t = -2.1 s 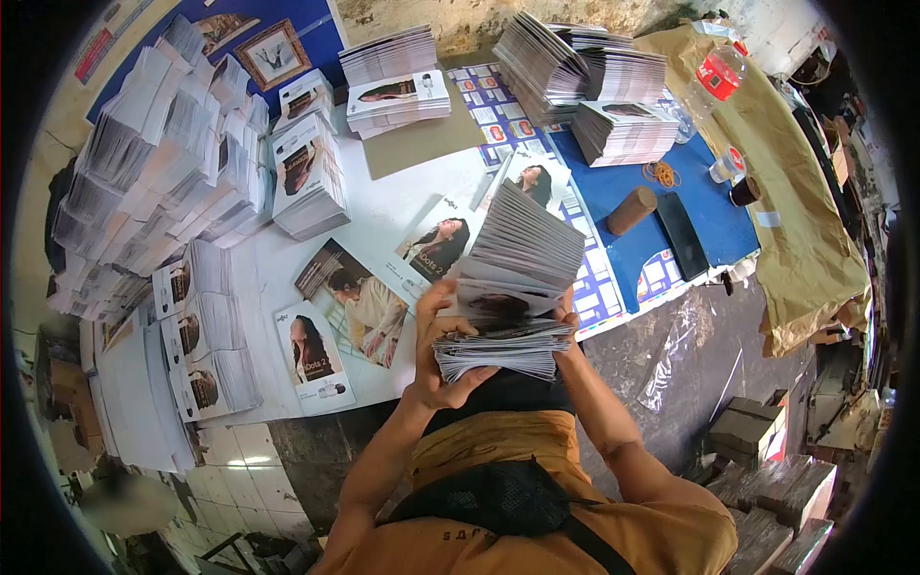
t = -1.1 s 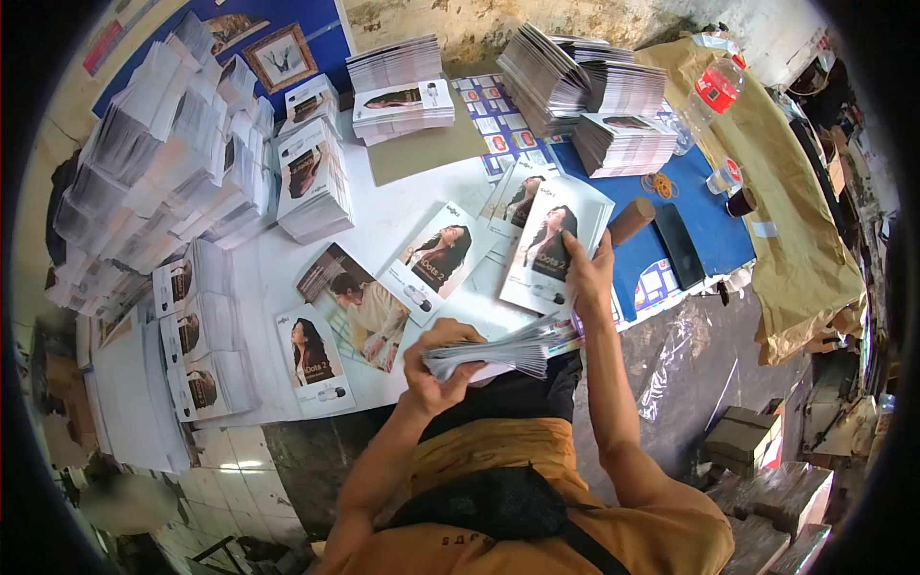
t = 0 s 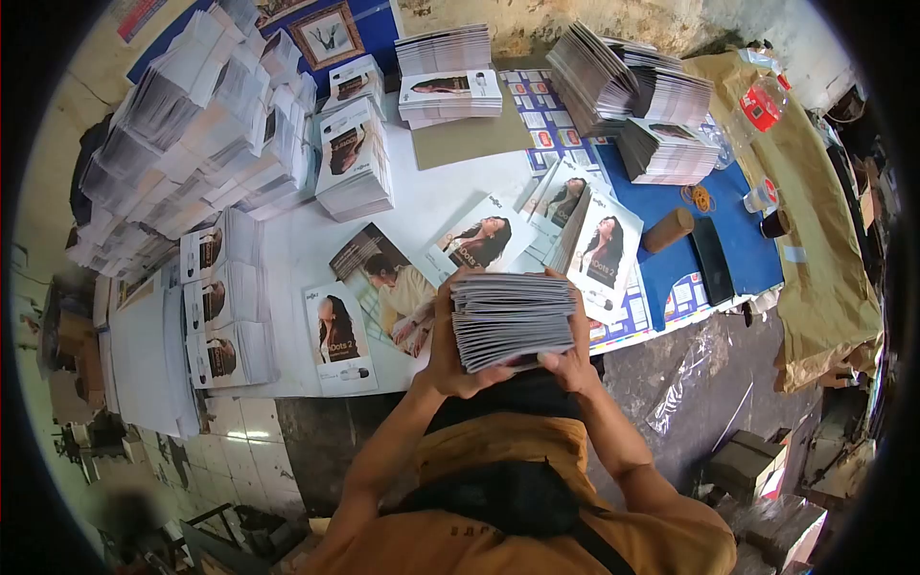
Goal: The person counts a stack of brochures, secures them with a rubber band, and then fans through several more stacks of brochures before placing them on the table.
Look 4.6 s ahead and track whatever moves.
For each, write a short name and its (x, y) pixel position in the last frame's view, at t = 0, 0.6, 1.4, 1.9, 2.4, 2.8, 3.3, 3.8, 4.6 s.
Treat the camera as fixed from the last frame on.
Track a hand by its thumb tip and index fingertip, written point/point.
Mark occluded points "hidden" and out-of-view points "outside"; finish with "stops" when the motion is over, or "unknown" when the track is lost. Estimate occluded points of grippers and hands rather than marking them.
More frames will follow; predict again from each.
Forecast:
thick stack of brochures: (513, 319) (527, 320) (519, 321) (516, 315) (513, 313) (520, 315) (531, 339) (500, 317) (509, 310)
left hand: (507, 366)/(471, 280) (506, 377)/(471, 286) (502, 417)/(447, 280) (436, 377)/(442, 247) (492, 364)/(467, 283) (501, 368)/(470, 307) (513, 360)/(488, 338) (488, 344)/(462, 300) (480, 346)/(458, 296)
right hand: (544, 356)/(552, 274) (529, 351)/(544, 285) (522, 345)/(537, 297) (523, 349)/(540, 293) (519, 349)/(538, 287) (536, 352)/(534, 323) (537, 372)/(534, 335) (528, 346)/(527, 295) (528, 336)/(528, 311)

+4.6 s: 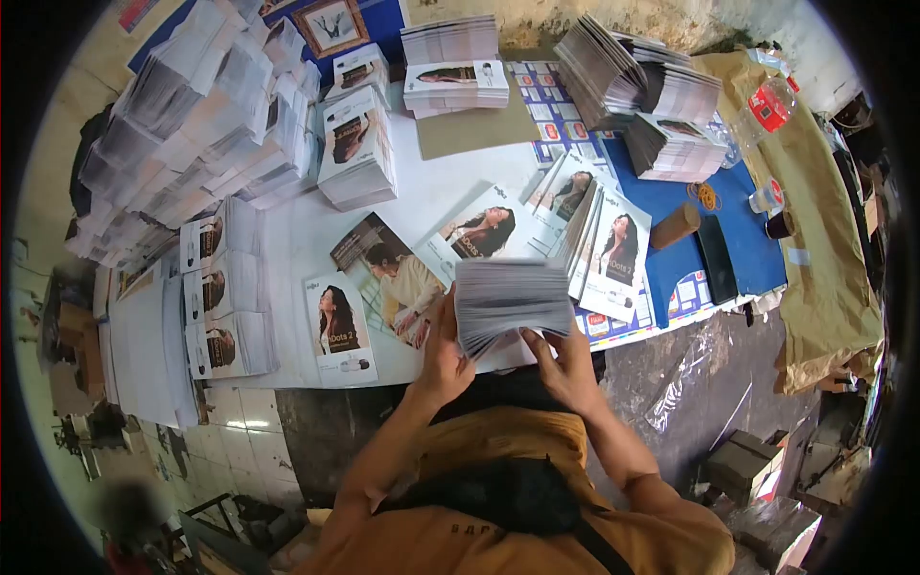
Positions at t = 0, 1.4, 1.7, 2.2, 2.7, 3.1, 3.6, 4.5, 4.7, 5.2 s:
thick stack of brochures: (513, 303) (505, 304) (459, 310) (439, 361) (456, 367) (524, 336) (569, 323) (531, 287) (483, 319) (437, 294)
left hand: (482, 340)/(461, 289) (475, 325)/(463, 303) (373, 292)/(430, 268) (293, 307)/(380, 325) (325, 329)/(420, 327) (467, 319)/(452, 314) (447, 337)/(459, 316) (506, 317)/(479, 244) (466, 332)/(447, 294) (419, 326)/(410, 303)
right hand: (531, 331)/(533, 305) (510, 366)/(522, 285) (500, 353)/(506, 330) (483, 392)/(476, 359) (498, 393)/(501, 368) (536, 378)/(544, 362) (585, 353)/(594, 327) (545, 315)/(549, 299) (518, 325)/(512, 296) (497, 349)/(498, 320)

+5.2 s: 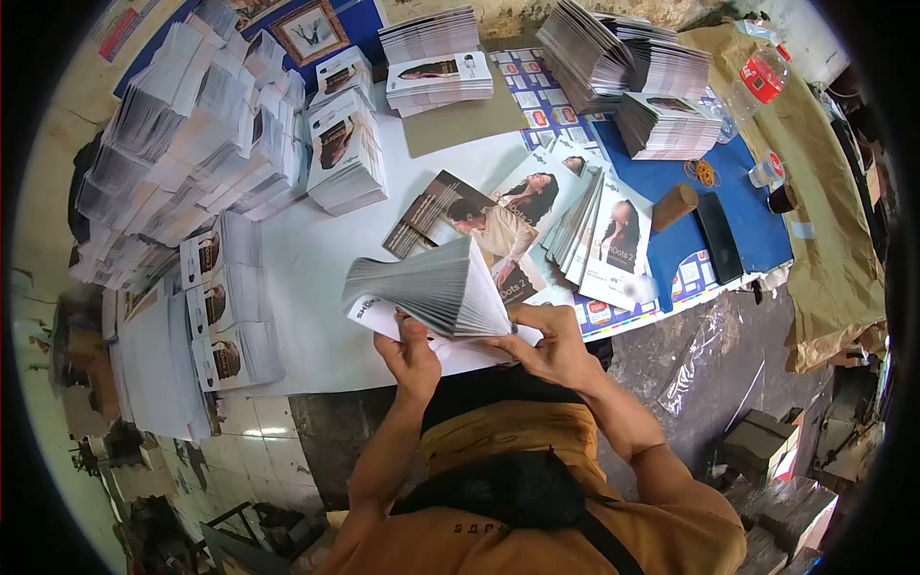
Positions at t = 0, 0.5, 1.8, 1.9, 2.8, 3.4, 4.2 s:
thick stack of brochures: (431, 292) (419, 338) (300, 273) (299, 258) (282, 240) stops
white brochure with woman's portrait: (333, 335) (333, 335) (333, 335) (333, 335) (333, 335) (489, 276) (366, 268)
brown brochure with man's photo: (477, 233) (477, 233) (477, 233) (477, 233) (480, 247) (541, 160) hidden
second brown brochure with man's photo: (404, 241) (404, 241) (404, 241) (404, 241) (404, 241) (404, 241) (446, 251)
left hand: (413, 326)/(403, 304) (413, 336)/(410, 324) (286, 270)/(293, 276) (284, 251)/(286, 263) (460, 294)/(446, 269) (481, 290)/(483, 293) (342, 282)/(345, 264)
right hand: (491, 345)/(491, 315) (487, 348)/(455, 285) (447, 367)/(446, 318) (447, 374)/(445, 325) (490, 239)/(507, 202) (586, 180)/(581, 186) (477, 294)/(494, 234)

